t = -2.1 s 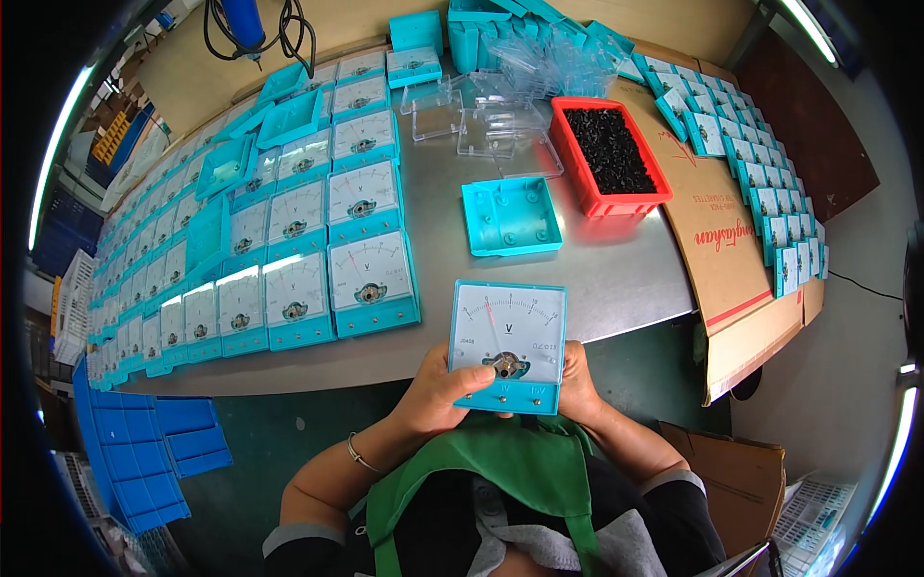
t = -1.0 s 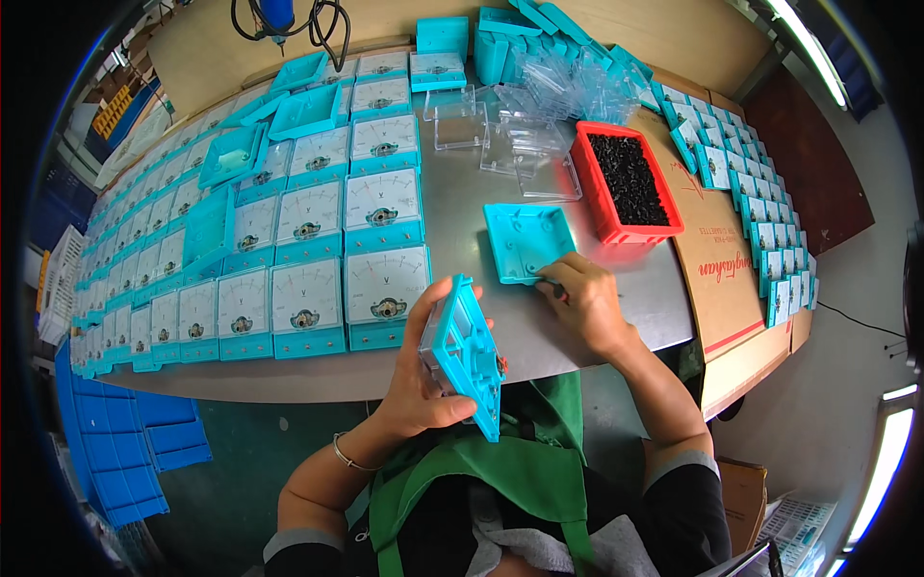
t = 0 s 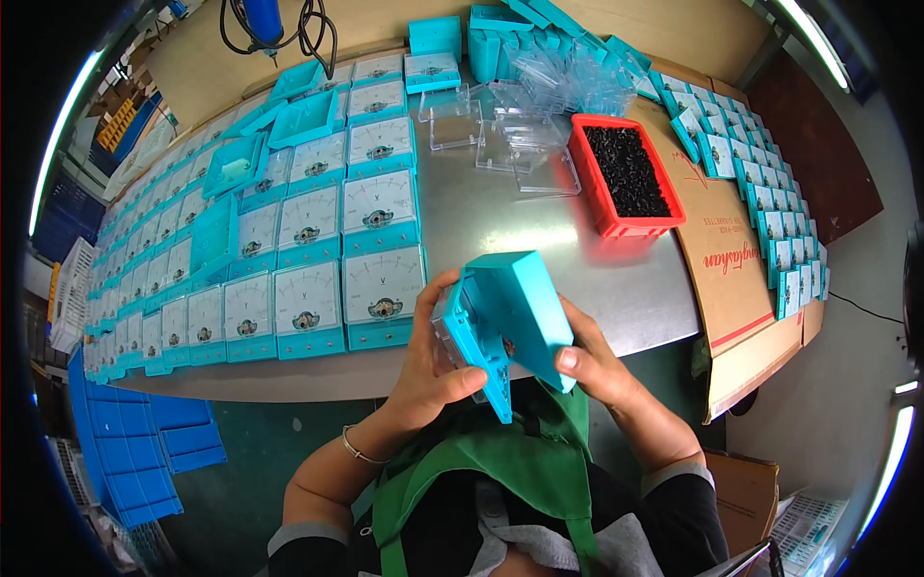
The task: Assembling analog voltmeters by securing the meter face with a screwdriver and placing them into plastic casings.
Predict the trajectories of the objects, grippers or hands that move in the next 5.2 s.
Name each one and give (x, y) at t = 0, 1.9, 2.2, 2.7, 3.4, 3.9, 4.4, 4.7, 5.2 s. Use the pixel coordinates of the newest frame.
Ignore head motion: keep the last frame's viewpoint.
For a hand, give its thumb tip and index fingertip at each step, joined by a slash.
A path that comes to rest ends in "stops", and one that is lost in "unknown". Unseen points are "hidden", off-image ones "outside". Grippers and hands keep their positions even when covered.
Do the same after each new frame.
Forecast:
teal analog voltmeter: (469, 343) (428, 176) (465, 139) (444, 116) (439, 103) stops
teal plastic back casing: (523, 310) (453, 182) (480, 158) hidden hidden hidden hidden hidden hidden
teal analog voltmeter: hidden hidden hidden hidden (649, 93) (635, 133) (520, 305) (521, 320) (515, 350)
small screwdriver: hidden (588, 160) (599, 169) (606, 163) (681, 126) (689, 211) (583, 313) (564, 326) (578, 228)
clear plastic cover: (453, 125) hidden hidden (505, 152) (475, 155) stops
left hand: (485, 377)/(452, 270) (403, 219)/(412, 153) (447, 169)/(470, 125) (431, 143)/(444, 107) (427, 151)/(440, 101) (534, 152)/(557, 163) (516, 319)/(522, 306) (525, 336)/(531, 325) (510, 373)/(512, 353)
right hand: (562, 355)/(519, 291) (523, 172)/(523, 170) (540, 179)/(538, 176) (547, 184)/(543, 178) (636, 113)/(633, 109) (674, 187)/(666, 167) (654, 233)/(625, 246) (617, 248)/(594, 266) (566, 224)/(572, 217)

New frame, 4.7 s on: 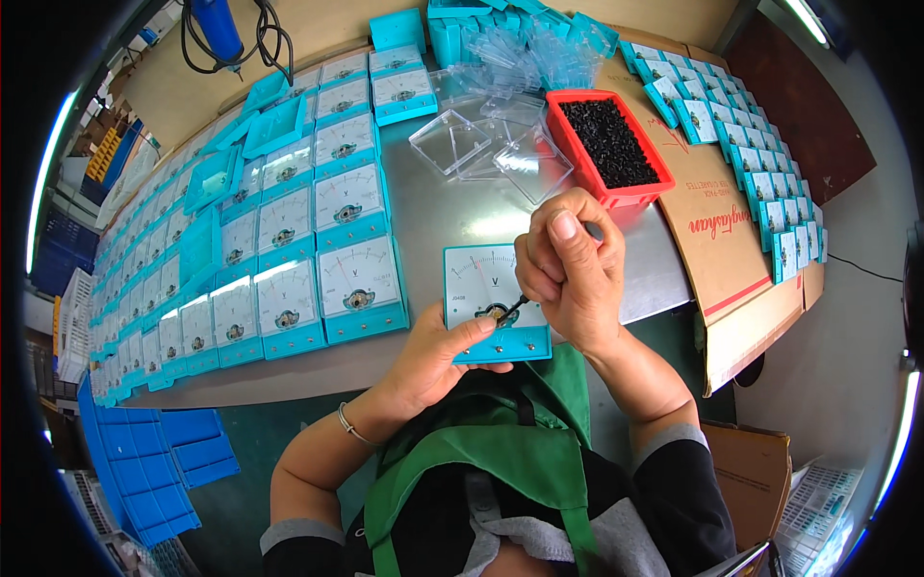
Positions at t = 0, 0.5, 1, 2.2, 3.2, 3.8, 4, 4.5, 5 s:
teal analog voltmeter: (491, 301) (491, 333) (519, 364) (519, 361) (518, 361) (514, 363) (516, 366) (467, 321) (478, 312)
clear plastic cover: (534, 166) (534, 166) (527, 253) (490, 274) (490, 274) (490, 274) (490, 274) (498, 255) (484, 281)
small screwdriver: (520, 303) (547, 202) (538, 202) (533, 303) hidden (537, 285) (532, 280) (550, 275) (560, 297)
left hand: (493, 318)/(503, 306) (487, 358)/(489, 337) (496, 394)/(511, 354) (501, 391)/(512, 351) (497, 390)/(510, 351) (498, 390)/(512, 353) (495, 392)/(507, 356) (463, 351)/(469, 326) (421, 296)/(472, 296)
right hand: (568, 214)/(549, 236) (533, 199)/(540, 191) (525, 212)/(518, 205) (527, 310)/(527, 302) (513, 298)/(511, 283) (528, 259)/(519, 252) (526, 261)/(520, 260) (538, 292)/(518, 250) (524, 340)/(512, 271)

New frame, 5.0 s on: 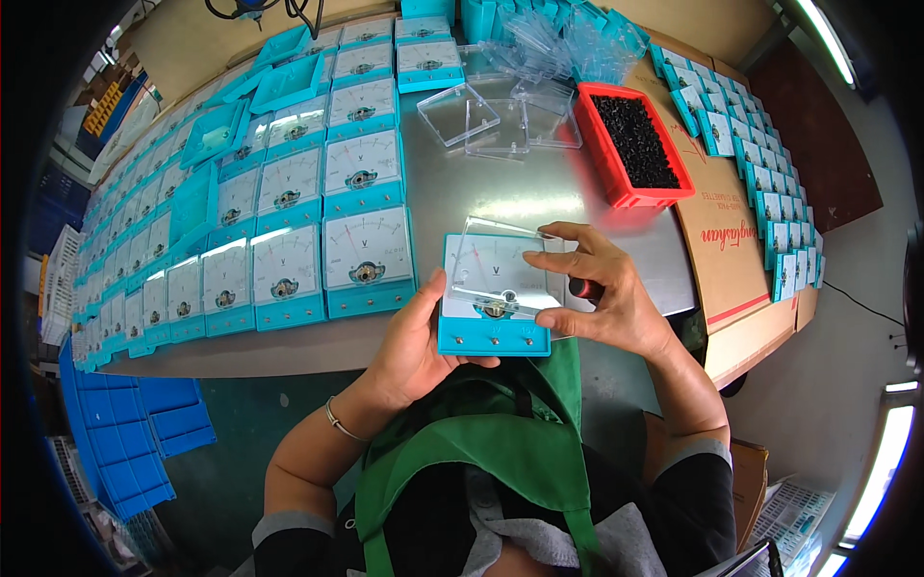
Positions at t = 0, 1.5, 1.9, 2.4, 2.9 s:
teal analog voltmeter: (495, 296) (500, 299) (506, 259) (418, 260) (384, 238)
clear plastic cover: (507, 264) (501, 283) (487, 250) (381, 252) (356, 235)
small screwdriver: (583, 288) (568, 330) (572, 313) hidden hidden
left hand: (438, 273)/(489, 278) (487, 324)/(507, 294) (536, 306)/(461, 200) (398, 309)/(417, 188) (354, 286)/(400, 184)
right hand: (543, 329)/(537, 257) (552, 323)/(535, 322) (529, 321)/(552, 303) (453, 12)/(449, 7) outside

